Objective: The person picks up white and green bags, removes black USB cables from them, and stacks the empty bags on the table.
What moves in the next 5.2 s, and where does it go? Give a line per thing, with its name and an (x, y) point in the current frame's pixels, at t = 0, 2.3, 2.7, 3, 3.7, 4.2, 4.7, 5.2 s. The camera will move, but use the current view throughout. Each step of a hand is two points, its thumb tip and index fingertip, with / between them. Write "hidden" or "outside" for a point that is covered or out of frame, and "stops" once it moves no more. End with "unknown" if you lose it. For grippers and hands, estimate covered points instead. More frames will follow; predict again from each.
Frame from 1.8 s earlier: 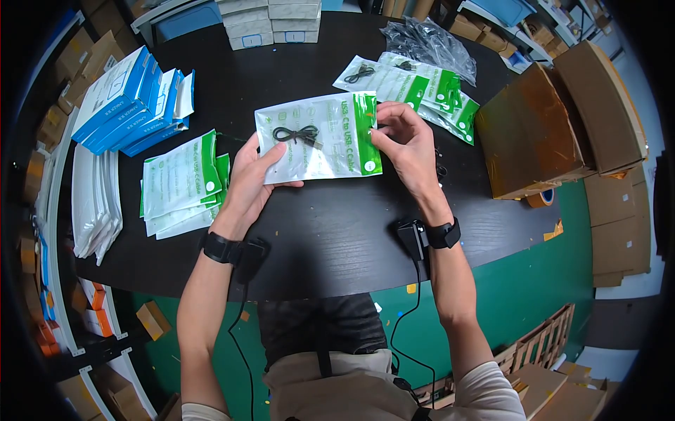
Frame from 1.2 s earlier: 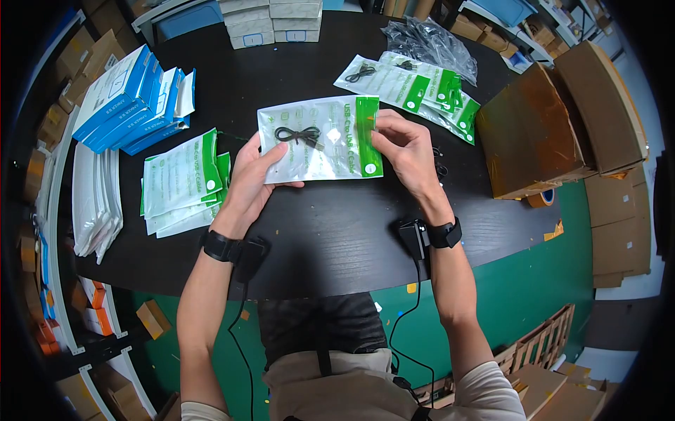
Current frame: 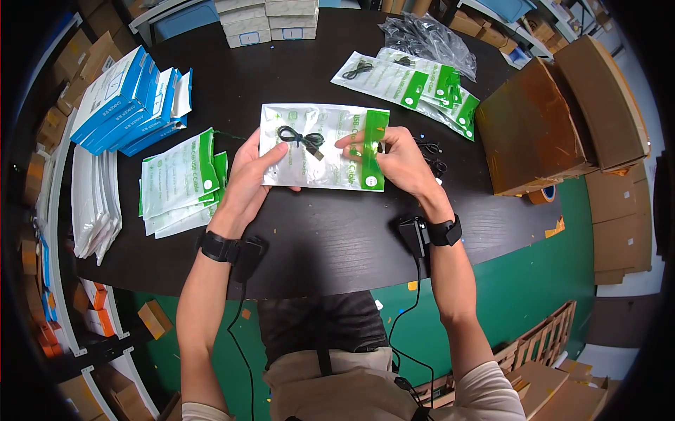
white and green bag: (323, 147) (322, 150) (322, 150) (323, 149) (321, 129) (315, 123) stops
black USB cable: (302, 140) (302, 143) (302, 142) (302, 142) (320, 136) (317, 131) (329, 133) (333, 133)
right hand: (348, 153)/(340, 145) (346, 153)/(340, 151) (346, 154)/(339, 152) (345, 152)/(339, 150) (341, 160)/(339, 137) (338, 161)/(338, 129) (345, 147)/(346, 127) (347, 146)/(348, 121)

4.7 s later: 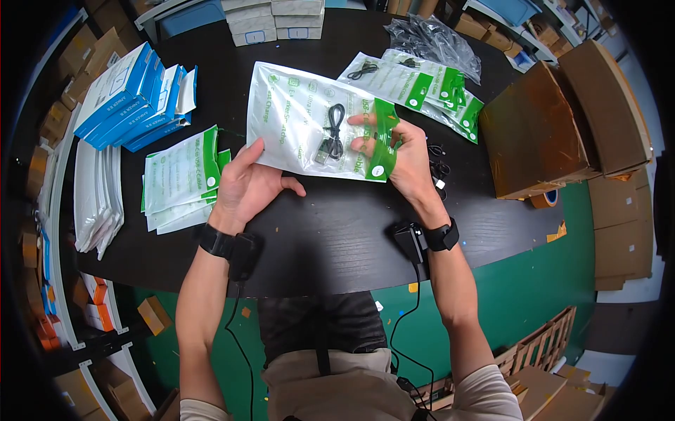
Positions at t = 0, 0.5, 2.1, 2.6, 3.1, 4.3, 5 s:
right hand: (349, 147)/(350, 127) (351, 145)/(352, 121) (349, 147)/(349, 125) (349, 143)/(349, 125) (350, 140)/(348, 127) (350, 143)/(345, 127) (349, 148)/(347, 107)

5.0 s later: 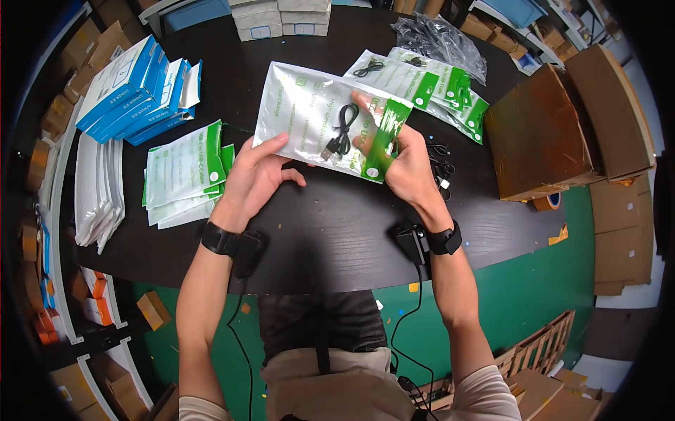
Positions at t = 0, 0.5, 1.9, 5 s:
white and green bag: (331, 122) (328, 127) (325, 126) (318, 126)
right hand: (355, 145)/(354, 104) (358, 140)/(355, 118) (374, 130)/(364, 120) (364, 134)/(356, 119)

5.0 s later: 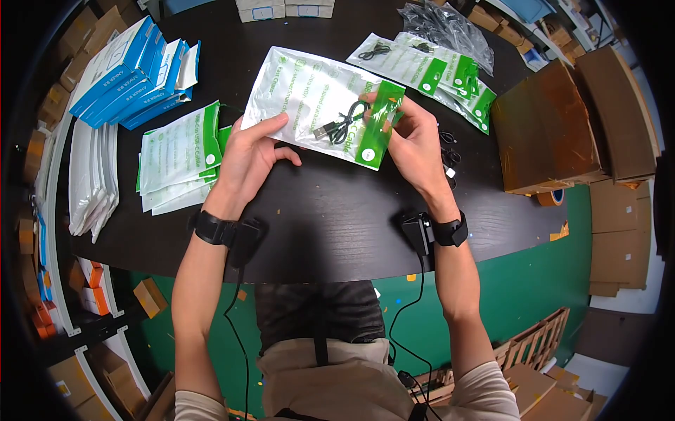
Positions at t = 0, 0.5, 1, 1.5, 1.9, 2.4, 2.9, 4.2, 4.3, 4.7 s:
white and green bag: (322, 107) (323, 109) (311, 100) (318, 102) (324, 105) (325, 106) (318, 99) (172, 140) stops
black USB cable: (345, 123) (345, 124) (332, 121) (341, 122) (350, 116) (390, 101) (442, 141) hidden hidden hidden
white and green bag: (397, 63) (397, 63) (397, 63) (397, 63) (397, 63) (397, 63) (397, 63) (380, 67) (377, 69) (333, 94)
black USB cable: (374, 52) (374, 52) (374, 52) (374, 52) (374, 52) (374, 52) hidden (341, 85) (339, 96) (284, 103)
right hand: (370, 117)/(363, 101) (371, 118)/(363, 102) (372, 119)/(365, 109) (371, 118)/(360, 106) (377, 115)/(367, 107) (412, 105)/(410, 100) (455, 139)/(458, 140) (416, 52)/(418, 18) (411, 49)/(413, 10) (395, 89)/(397, 51)

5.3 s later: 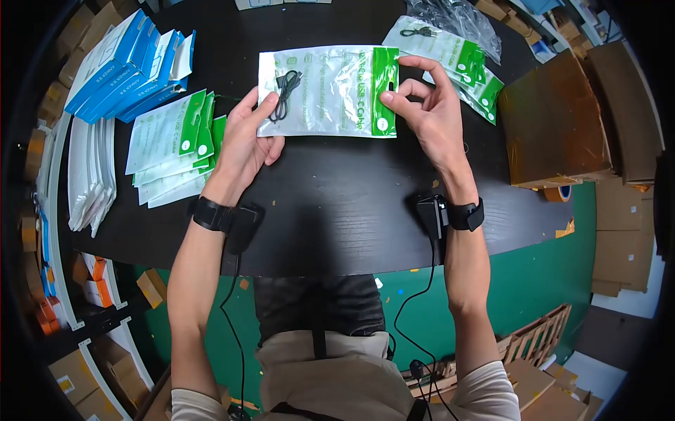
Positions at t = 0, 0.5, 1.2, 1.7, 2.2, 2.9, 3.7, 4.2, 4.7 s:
right hand: (384, 97)/(393, 64) (384, 95)/(389, 73) (387, 90)/(388, 82) (386, 93)/(389, 70) (386, 93)/(390, 68) (387, 92)/(385, 78) (392, 87)/(388, 72) (392, 88)/(396, 64) (398, 86)/(391, 67)

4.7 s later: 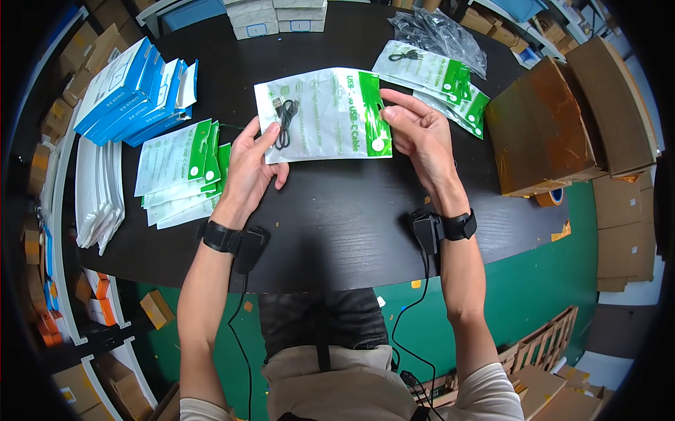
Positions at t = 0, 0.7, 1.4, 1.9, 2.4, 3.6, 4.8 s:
white and green bag: (323, 116) (325, 122) (339, 127) (329, 110) (337, 113) (158, 166) (159, 160)
black USB cable: (285, 122) (287, 124) (309, 144) (310, 130) (323, 133) (373, 136) (354, 131)
left hand: (275, 123)/(286, 120) (276, 124)/(287, 121) (285, 131)/(300, 132) (265, 127)/(287, 131) (277, 132)/(297, 136) (126, 192)/(112, 184) (311, 121)/(320, 128)
right hand: (385, 113)/(379, 95) (380, 122)/(368, 118) (357, 141)/(353, 127) (350, 151)/(335, 120) (353, 146)/(351, 128) (390, 122)/(387, 119) (437, 88)/(460, 66)

